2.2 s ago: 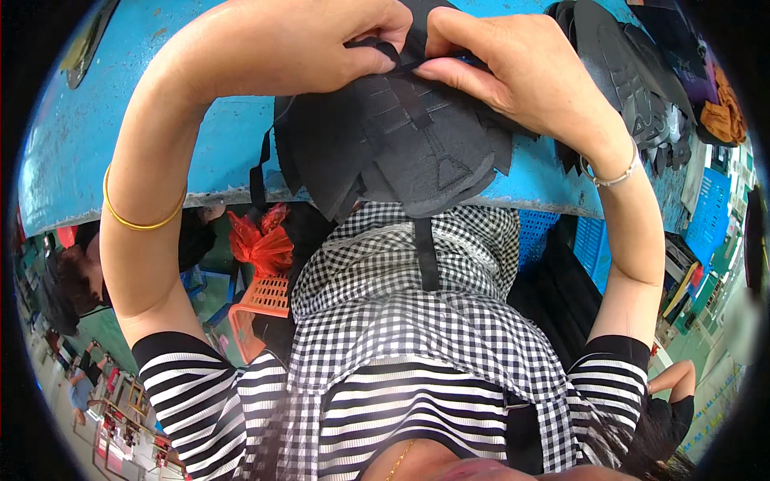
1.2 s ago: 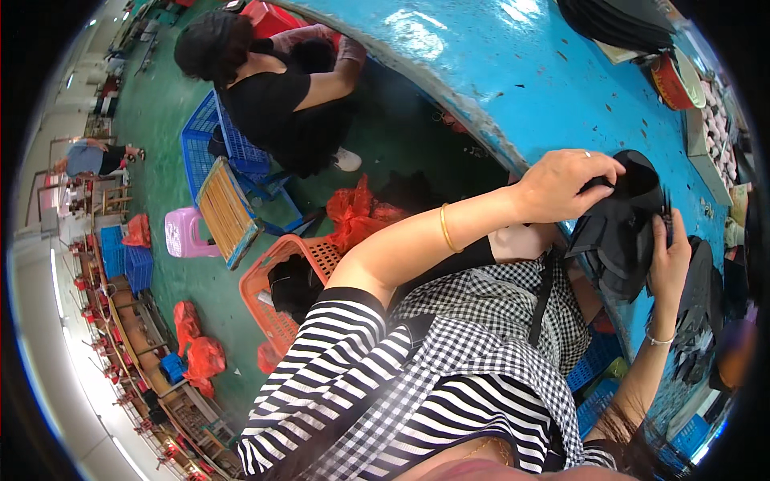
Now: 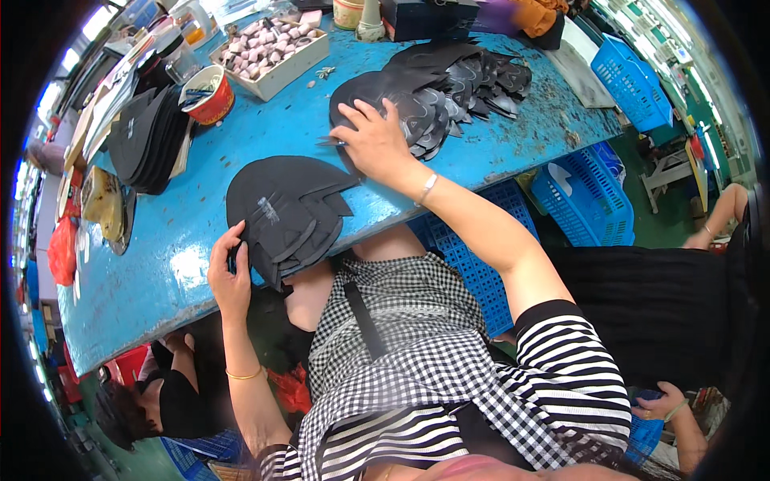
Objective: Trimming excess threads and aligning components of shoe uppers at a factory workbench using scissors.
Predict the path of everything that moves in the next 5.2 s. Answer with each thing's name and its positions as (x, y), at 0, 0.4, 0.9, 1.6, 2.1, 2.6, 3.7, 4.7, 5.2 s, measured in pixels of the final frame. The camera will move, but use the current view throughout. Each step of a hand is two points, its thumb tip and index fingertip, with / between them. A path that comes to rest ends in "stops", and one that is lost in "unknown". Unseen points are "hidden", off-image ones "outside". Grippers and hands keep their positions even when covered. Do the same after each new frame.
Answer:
blue-handled thread snips: (342, 138) (362, 112) (336, 254) hidden hidden (443, 207) (329, 252) (334, 205) (317, 210)
long black ribbon: (233, 255) (214, 265) (307, 280) (340, 284) (326, 291) (321, 313) (186, 229) (295, 211) (280, 199)
black shoe upper: (383, 111) (387, 103) (413, 105) stops
black shoe upper: (279, 210) (279, 210) (279, 210) (279, 210) (279, 210) (279, 210) (277, 211) (286, 228) (286, 228)
left hand: (241, 246)/(240, 243) (228, 250)/(228, 248) (304, 297)/(300, 294) (325, 366)/(337, 358) (280, 371)/(273, 364) (284, 378)/(271, 359) (203, 223)/(200, 223) (295, 221)/(290, 210) (279, 207)/(279, 199)
right hand: (348, 140)/(336, 130) (368, 119)/(358, 109) (332, 271)/(315, 261) (394, 138)/(387, 147) (445, 135)/(427, 138) (418, 220)/(411, 224) (335, 235)/(309, 218) (338, 202)/(336, 192) (325, 210)/(317, 201)

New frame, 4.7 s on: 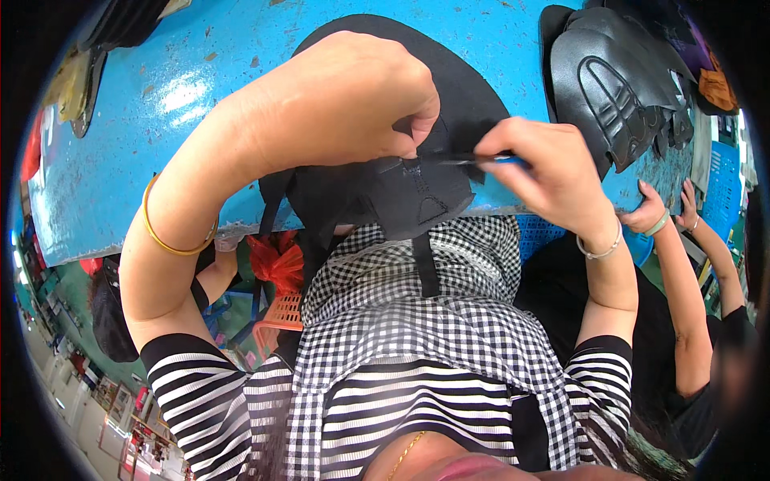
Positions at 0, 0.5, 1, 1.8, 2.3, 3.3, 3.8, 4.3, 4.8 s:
blue-handled thread snips: (479, 159) (447, 149) (436, 105) (366, 174) (684, 145) (426, 146) (423, 99) (367, 183) hidden
long black ribbon: (407, 130) (386, 96) (379, 85) (191, 142) (331, 83) (362, 105) (356, 91) (287, 49) (253, 79)
black shoe upper: (403, 162) (403, 162) (403, 162) (371, 119) (580, 84) stops
black shoe upper: hidden hidden hidden hidden (379, 145) (379, 145) (379, 145) (373, 115) (613, 67)
left hand: (402, 146)/(399, 126) (380, 112)/(380, 94) (379, 103)/(384, 84) outside (377, 119)/(363, 107) (360, 113)/(357, 93) (356, 104)/(355, 90) (305, 63)/(306, 65) (297, 91)/(298, 83)
right hand: (486, 156)/(492, 144) (458, 153)/(458, 141) (427, 124)/(444, 92) (398, 180)/(394, 148) (699, 142)/(684, 113) (437, 154)/(442, 139) (407, 120)/(419, 82) (395, 192)/(393, 157) (657, 120)/(652, 100)

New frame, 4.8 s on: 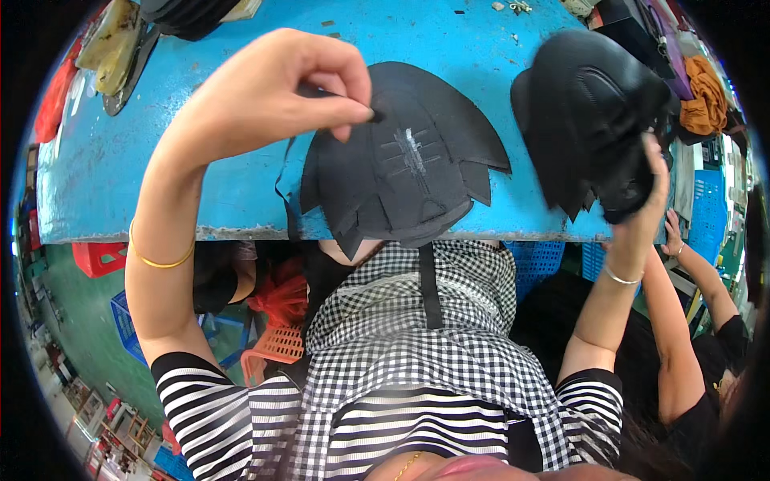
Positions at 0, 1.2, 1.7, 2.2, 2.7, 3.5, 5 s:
blue-handled thread snips: hidden (438, 142) (459, 134) (388, 194) (408, 194) (439, 195) (376, 166)
long black ribbon: (315, 91) (390, 114) (380, 99) (244, 148) (352, 105) (395, 131) (265, 144)
black shoe upper: (599, 108) (579, 109) (579, 109) (579, 109) hidden hidden hidden
black shoe upper: (407, 153) (407, 153) (407, 153) (398, 151) (584, 117) (571, 121) (571, 121)
black shoe upper: hidden hidden hidden hidden (411, 166) (411, 166) (404, 147)
left hand: (353, 110)/(352, 104) (392, 128)/(384, 112) (392, 113)/(382, 103) (279, 9)/(293, 11) (384, 140)/(368, 135) (399, 153)/(397, 130) (329, 22)/(328, 16)
right hand: (636, 148)/(631, 133) (449, 146)/(452, 133) (445, 149)/(459, 128) (415, 197)/(408, 163) (649, 143)/(638, 121) (449, 198)/(457, 188) (413, 164)/(407, 142)

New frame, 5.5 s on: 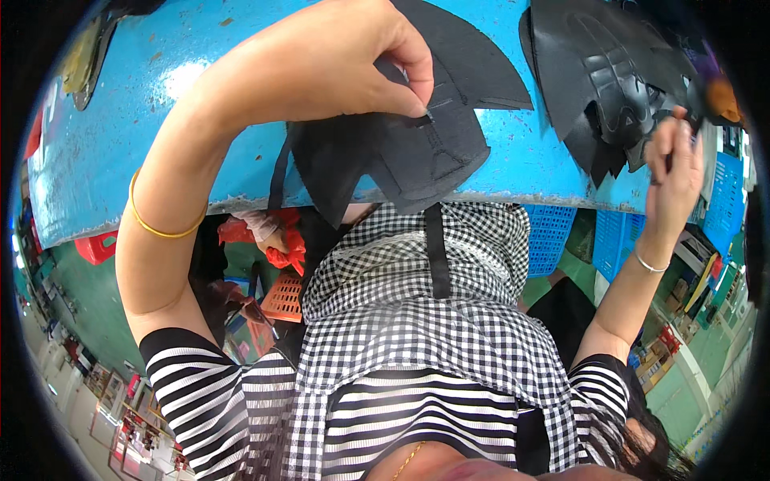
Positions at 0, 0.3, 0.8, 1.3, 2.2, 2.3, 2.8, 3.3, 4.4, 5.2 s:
blue-handled thread snips: (686, 132) (531, 125) (458, 107) (430, 73) (547, 94) (559, 98) (612, 120) (458, 147) (412, 158) (432, 69)
long black ribbon: (395, 72) (398, 85) (383, 61) (384, 57) (217, 105) (241, 125) (382, 94) (362, 82) (324, 205) (381, 177)
black shoe upper: (403, 120) (403, 120) (403, 120) (403, 120) (440, 59) (574, 72) (558, 57) stops
left hand: (414, 109)/(403, 96) (416, 116)/(406, 99) (396, 77)/(377, 62) (389, 74)/(386, 54) outside (333, 5)/(333, 9) (401, 128)/(394, 115) (372, 108)/(346, 90) (327, 249)/(331, 229) (498, 328)/(507, 313)
right hand: (681, 130)/(670, 104) (516, 132)/(516, 113) (471, 113)/(468, 95) (436, 87)/(456, 59) (499, 75)/(483, 36) (647, 97)/(645, 57) (593, 119)/(589, 91) (472, 147)/(463, 132) (451, 148)/(414, 131) (432, 79)/(411, 57)

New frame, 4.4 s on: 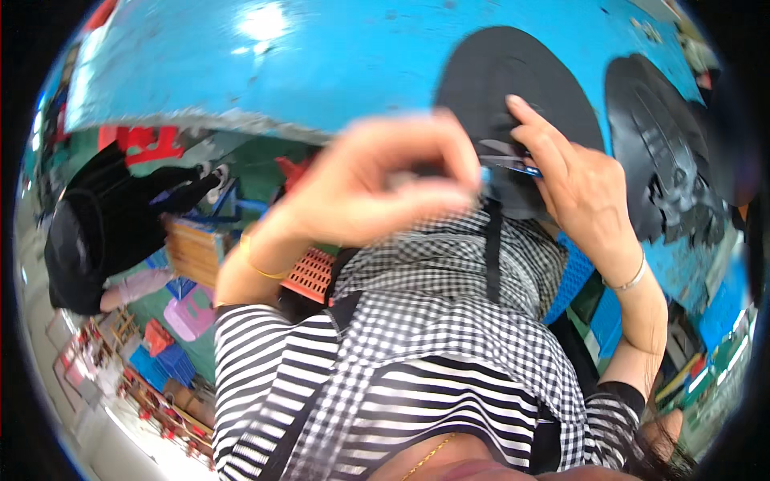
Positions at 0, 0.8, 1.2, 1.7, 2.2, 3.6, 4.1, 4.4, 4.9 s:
blue-handled thread snips: (515, 164) (558, 98) (543, 120) (556, 128) (584, 149) hidden (601, 161) stops
long black ribbon: (415, 176) (450, 178) (468, 161) (464, 156) (453, 160) (421, 164) (405, 170) stops
knotted red plastic bag: (292, 178) (292, 178) (292, 178) (292, 178) (292, 178) (292, 178) (292, 178) (292, 178) (323, 182)
left hand: (458, 205)/(464, 188) (548, 337)/(558, 325) (558, 292)/(576, 282) (560, 280)/(574, 272) (542, 256)/(557, 248) (428, 276)/(460, 262) (323, 159)/(324, 153) (335, 179)/(307, 171) (348, 208)/(336, 198)
right hand: (547, 167)/(529, 141) (554, 105)/(544, 81) (544, 126)/(537, 90) (556, 136)/(549, 96) (584, 156)/(569, 112) unknown

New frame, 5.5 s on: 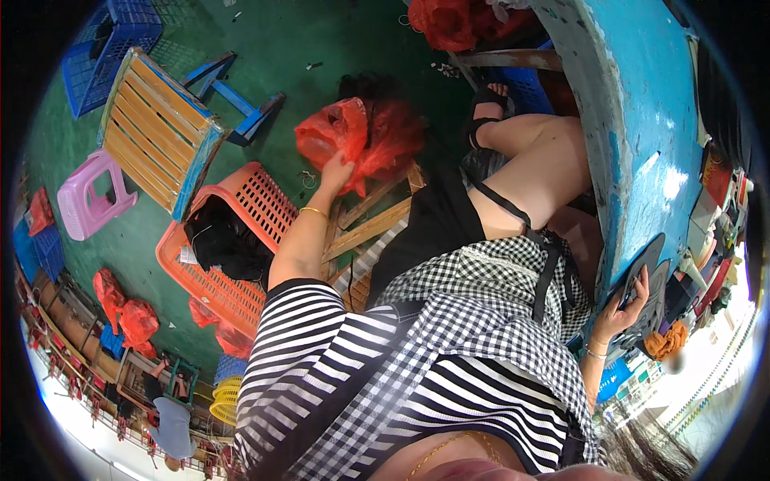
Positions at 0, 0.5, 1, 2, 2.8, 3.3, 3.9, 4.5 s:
blue-handled thread snips: (629, 289) (627, 295) (625, 312) (624, 297) (624, 302) (624, 296) (630, 301) (556, 294)
long black ribbon: (508, 207) (508, 207) (508, 207) (508, 207) (508, 207) (508, 207) (478, 180) (483, 201)
knotted red plastic bag: (359, 139) (319, 181) (337, 162) (294, 25) (313, 119) (311, 126) stops
left hand: (351, 164)/(347, 154) (302, 200)/(295, 191) (280, 213)/(271, 202) outside (318, 154)/(298, 136) (463, 155)/(463, 148) (534, 286)/(530, 276) (526, 306)/(531, 296)
right hand: (625, 286)/(637, 278) (624, 290)/(635, 283) (621, 278)/(633, 270) (622, 290)/(634, 282) (623, 292)/(633, 284) (622, 289)/(633, 281) (624, 289)/(622, 289) (552, 289)/(546, 264)

